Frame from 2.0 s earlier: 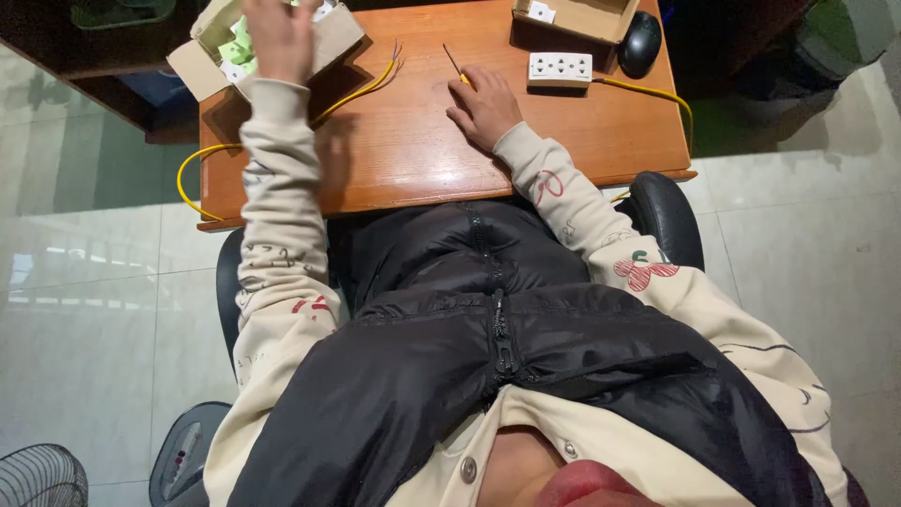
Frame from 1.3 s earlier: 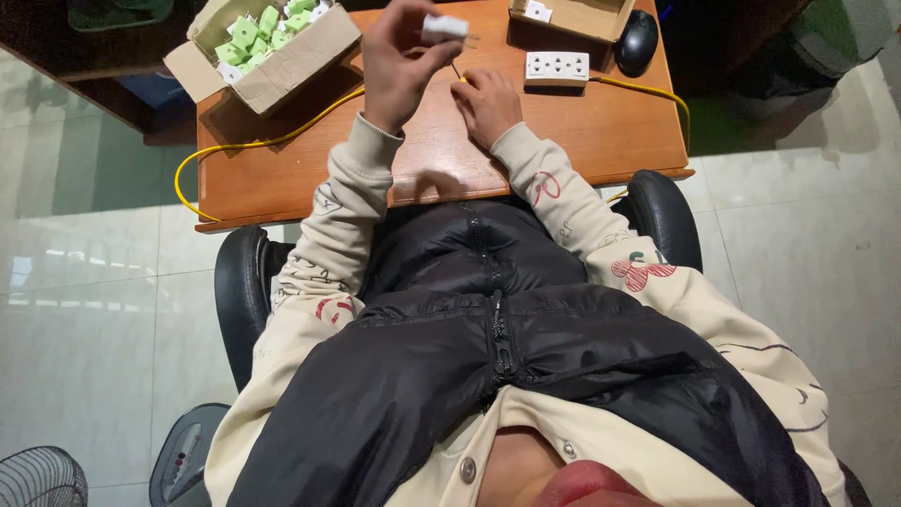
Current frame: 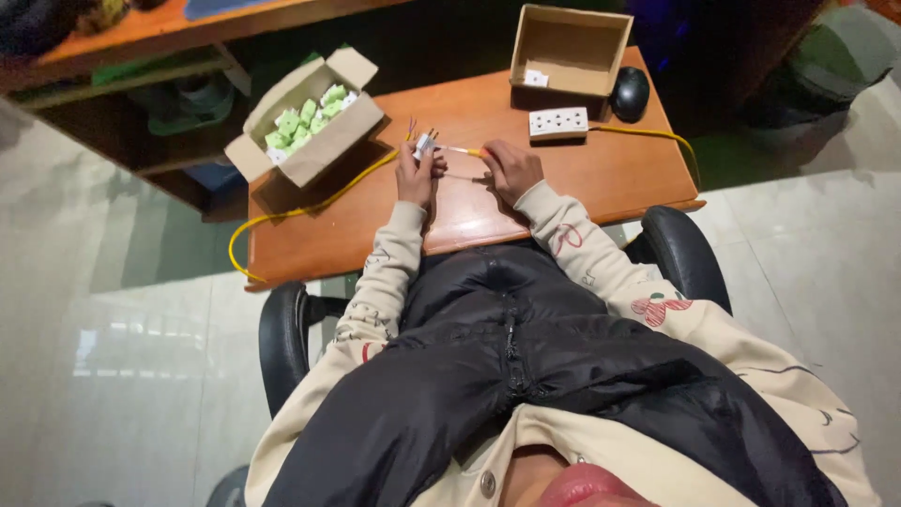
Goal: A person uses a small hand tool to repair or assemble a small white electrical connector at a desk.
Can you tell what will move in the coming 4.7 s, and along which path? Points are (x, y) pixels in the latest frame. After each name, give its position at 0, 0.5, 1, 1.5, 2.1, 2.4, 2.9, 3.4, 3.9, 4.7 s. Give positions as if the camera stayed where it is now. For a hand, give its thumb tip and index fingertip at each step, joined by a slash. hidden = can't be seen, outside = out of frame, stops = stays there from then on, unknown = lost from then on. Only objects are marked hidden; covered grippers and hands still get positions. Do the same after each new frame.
white electrical plug: (424, 145) (433, 140) (442, 145) (448, 149) (449, 152) (454, 135) (451, 142) stops
small yellow-handled screwdriver: (473, 152) (482, 152) (485, 157) (489, 161) (488, 163) (487, 150) (492, 151) stops
left hand: (429, 147)/(425, 145) (441, 141)/(433, 143) (445, 146)/(442, 147) (453, 155)/(445, 153) (455, 158)/(446, 155) (459, 139)/(450, 139) (457, 147)/(450, 146) (457, 145)/(449, 145) (461, 151)/(449, 153) (461, 152)/(450, 153)
right hand: (483, 152)/(483, 153) (490, 156)/(488, 147) (487, 160)/(488, 151) (491, 158)/(487, 153) (488, 162)/(482, 150) (482, 146)/(479, 137) (490, 147)/(482, 127) (494, 152)/(495, 134) (499, 144)/(494, 149) (501, 144)/(498, 143)

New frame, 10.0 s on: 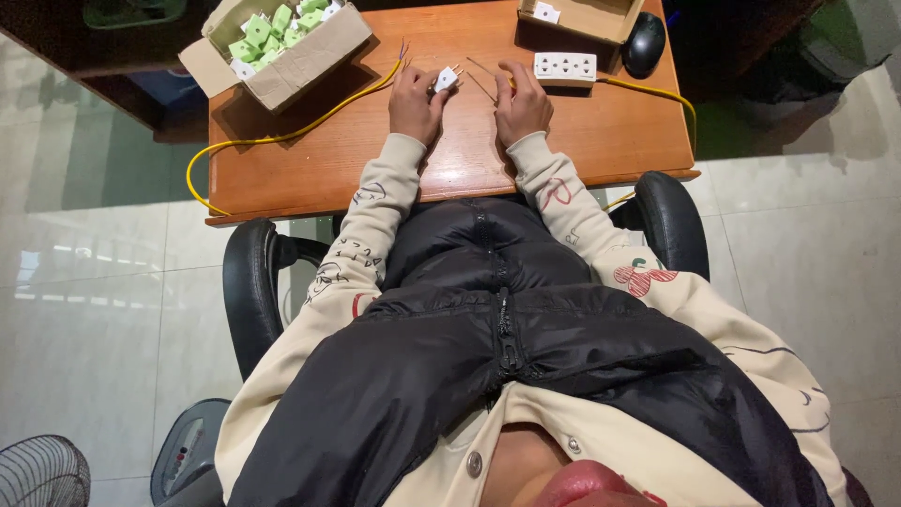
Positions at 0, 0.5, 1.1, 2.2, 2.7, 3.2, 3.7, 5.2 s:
white electrical plug: (445, 79) (439, 81) (454, 88) (453, 93) stops
small yellow-handled screwdriver: (501, 80) (488, 82) (479, 94) (479, 108) (480, 102) (486, 89) (486, 91) (489, 100)
left hand: (450, 86)/(442, 72) (432, 88)/(431, 78) (450, 97)/(450, 81) (466, 99)/(463, 90) (462, 99)/(457, 97) (447, 81)/(445, 83) (447, 84)/(442, 79) (452, 94)/(446, 88)
right hand: (500, 72)/(501, 62) (488, 76)/(490, 69) (482, 91)/(487, 98) (480, 106)/(488, 106) (481, 102)/(486, 103) (485, 87)/(488, 86) (490, 86)/(489, 88) (496, 89)/(491, 78)

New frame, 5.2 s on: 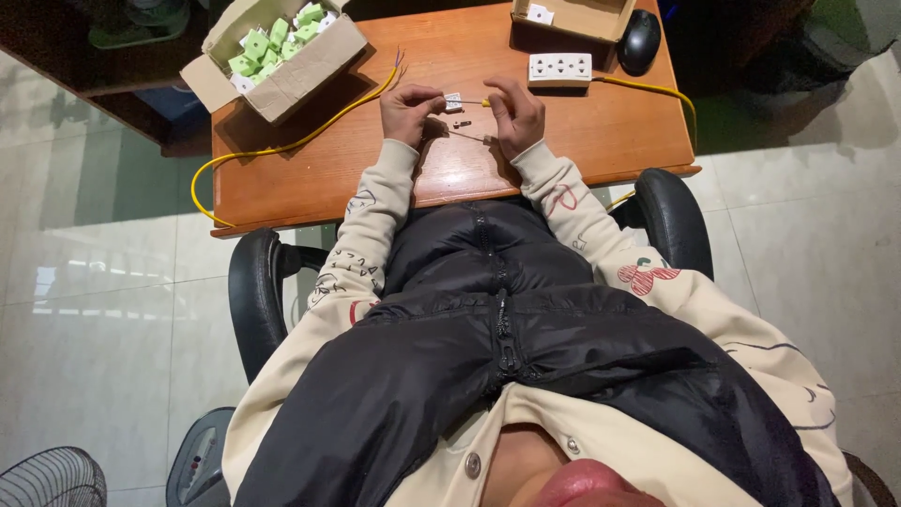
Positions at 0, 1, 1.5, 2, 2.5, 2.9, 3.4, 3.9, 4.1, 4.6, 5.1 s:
small yellow-handled screwdriver: (484, 103) (484, 100) (482, 106) (482, 108) (483, 105) (494, 92) (499, 87) (497, 91) (490, 98) (484, 106) (481, 108)
small brass plug pin: (462, 124) (462, 124) (462, 124) (462, 124) (462, 124) (462, 124) (463, 125) (442, 107) (432, 99) stops
left hand: (449, 99)/(443, 93) (445, 96)/(436, 89) (445, 94)/(435, 89) (444, 95)/(435, 88) (442, 93)/(432, 87) (439, 103)/(440, 94) (470, 121)/(461, 107) (450, 101)/(447, 100) (441, 97)/(438, 90) stops
right hand: (491, 92)/(485, 82) (485, 100)/(485, 76) (486, 100)/(481, 79) (486, 99)/(482, 78) (483, 103)/(486, 73) (500, 89)/(504, 63) (507, 86)/(511, 62) (505, 85)/(506, 66) (495, 92)/(492, 93) (486, 98)/(483, 102) (484, 101)/(480, 102)

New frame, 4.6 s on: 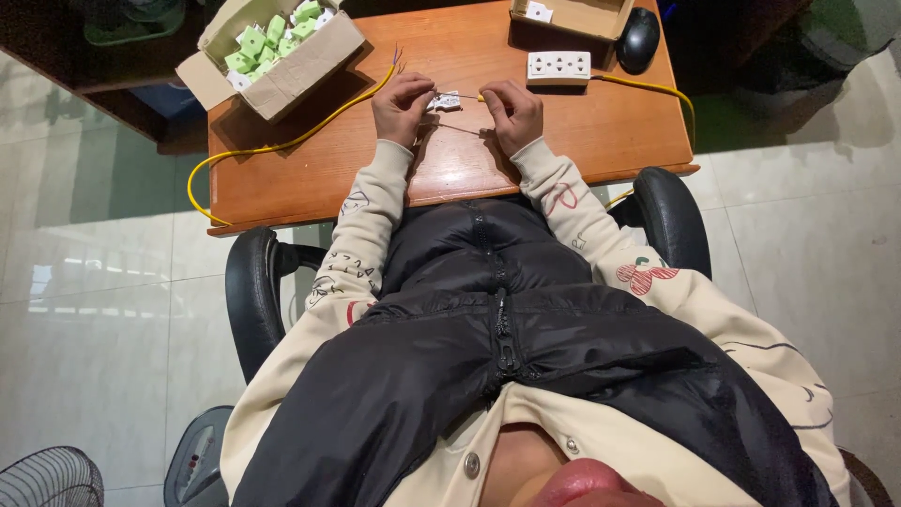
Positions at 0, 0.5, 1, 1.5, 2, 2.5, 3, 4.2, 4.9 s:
right hand: (483, 89)/(480, 93) (482, 92)/(478, 93) (482, 93)/(477, 93) (479, 97)/(474, 92) (475, 100)/(471, 97) (478, 103)/(477, 76) (478, 101)/(478, 81) (490, 91)/(487, 77) (488, 93)/(488, 70)

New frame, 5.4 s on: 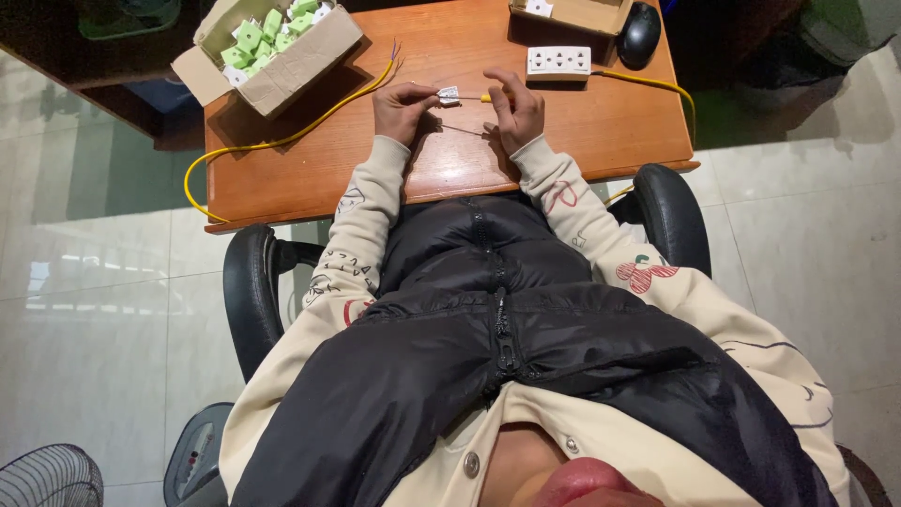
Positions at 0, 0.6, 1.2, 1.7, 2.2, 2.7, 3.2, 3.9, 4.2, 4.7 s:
small brass plug pin: (436, 96) (435, 93) (436, 90) (454, 99) (456, 97) (460, 94) (456, 94) stops
left hand: (441, 98)/(438, 88) (440, 96)/(437, 85) (435, 91)/(435, 85) (459, 101)/(453, 93) (457, 97)/(449, 71) (403, 56)/(386, 39) (423, 89)/(421, 75) (449, 101)/(448, 87) (449, 99)/(446, 94) (450, 101)/(448, 95)
right hand: (492, 84)/(485, 71) (489, 93)/(488, 61) (483, 98)/(486, 92) (453, 102)/(460, 104) (454, 98)/(460, 104) (460, 92)/(463, 98) (455, 94)/(459, 96) (446, 105)/(456, 94) stops

